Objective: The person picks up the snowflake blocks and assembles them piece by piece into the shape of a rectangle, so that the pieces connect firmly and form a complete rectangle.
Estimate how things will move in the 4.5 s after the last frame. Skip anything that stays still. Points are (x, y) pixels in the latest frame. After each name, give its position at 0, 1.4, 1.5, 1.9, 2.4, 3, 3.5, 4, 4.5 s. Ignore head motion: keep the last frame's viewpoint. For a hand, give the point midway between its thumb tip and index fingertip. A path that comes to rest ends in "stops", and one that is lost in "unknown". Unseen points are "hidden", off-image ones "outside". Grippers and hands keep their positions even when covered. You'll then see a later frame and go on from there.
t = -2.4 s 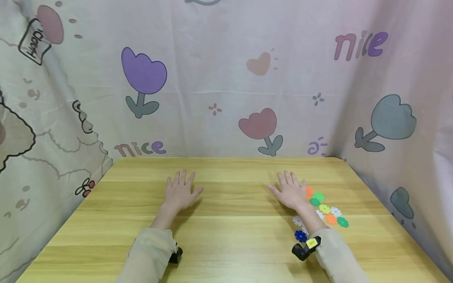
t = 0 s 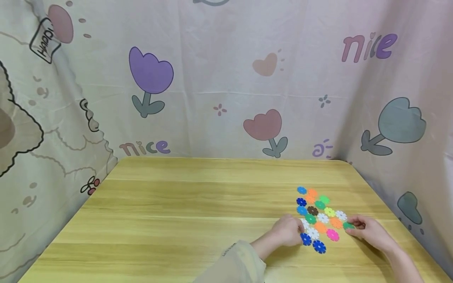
dark blue snowflake block: (306, 239) (283, 228) (278, 223) (250, 208) (223, 198) (223, 197) (225, 198) stops
green snowflake block: (349, 227) (333, 218) (325, 217) (295, 204) (261, 198) (239, 195) (236, 197) (234, 199) (233, 199)
left hand: (302, 243) (280, 228) (275, 223) (247, 208) (219, 198) (218, 195) (220, 197) (221, 199) (222, 200)
right hand: (345, 228) (329, 221) (322, 217) (291, 204) (256, 199) (234, 196) (230, 199) (229, 202) (229, 205)

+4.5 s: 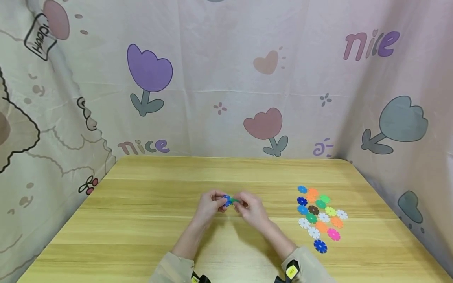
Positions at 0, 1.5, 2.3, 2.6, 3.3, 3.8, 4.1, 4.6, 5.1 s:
dark blue snowflake block: (302, 201) (302, 201) (302, 201) (302, 201) (302, 201) (301, 200) (290, 199) (265, 195) (247, 200)
right hand: (229, 205) (232, 203) (279, 196) (299, 194) (298, 203) (295, 199) (285, 199) (260, 196) (242, 200)

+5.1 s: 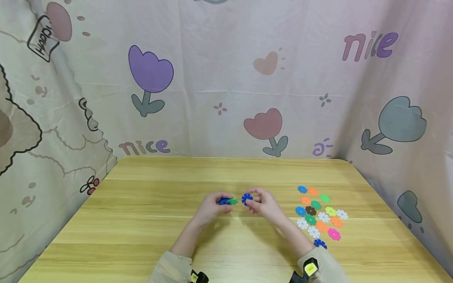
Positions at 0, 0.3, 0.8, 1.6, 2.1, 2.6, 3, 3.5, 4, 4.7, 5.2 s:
dark blue snowflake block: (247, 200) (244, 202) (242, 202) (240, 202) (240, 202) (238, 204) stops
orange snowflake block: (306, 201) (306, 201) (306, 201) (306, 201) (306, 201) (306, 201) (306, 201) (306, 201) (306, 201) (308, 199) (294, 197)
right hand: (242, 200) (238, 202) (237, 202) (235, 203) (236, 202) (236, 205) (254, 199) (295, 191) (304, 198) (302, 202) (289, 197)

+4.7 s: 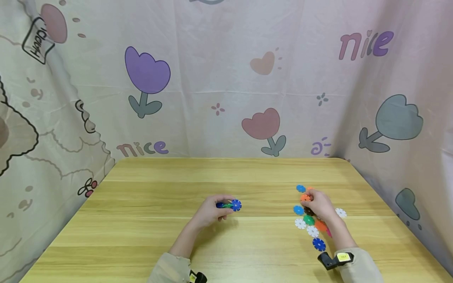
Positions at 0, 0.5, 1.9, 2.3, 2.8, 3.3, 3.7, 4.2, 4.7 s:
orange snowflake block: (306, 198) (292, 196) (248, 203) (246, 204) (246, 203) (244, 204) (242, 206) stops
right hand: (301, 201) (287, 196) (243, 205) (241, 206) (240, 208) (239, 209) (237, 211) (240, 209) (262, 200)

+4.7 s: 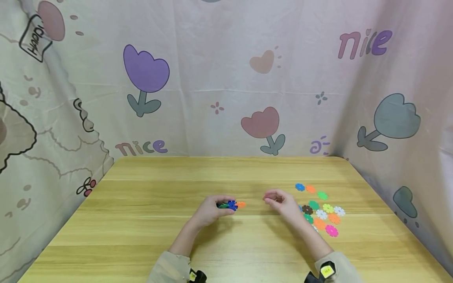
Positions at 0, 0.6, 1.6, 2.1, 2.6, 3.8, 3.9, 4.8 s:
brown snowflake block: (307, 209) (307, 209) (308, 210) (309, 209) (296, 205) (252, 203) (251, 204) (249, 206)
right hand: (261, 199) (295, 193) (303, 213) (305, 211) (291, 207) (245, 205) (245, 205) (240, 209)

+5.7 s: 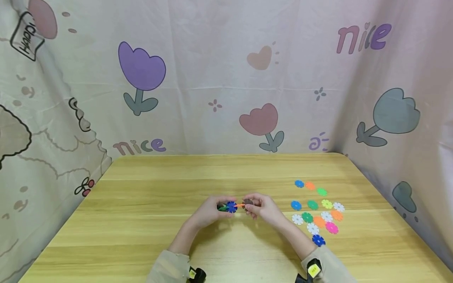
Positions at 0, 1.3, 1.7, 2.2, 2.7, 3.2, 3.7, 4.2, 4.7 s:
light blue snowflake block: (296, 205) (296, 205) (296, 205) (296, 205) (296, 205) (296, 205) (296, 205) (281, 197) (259, 200)
right hand: (240, 205) (239, 207) (242, 203) (261, 196) (292, 196) (292, 206) (292, 206) (276, 199) (255, 202)

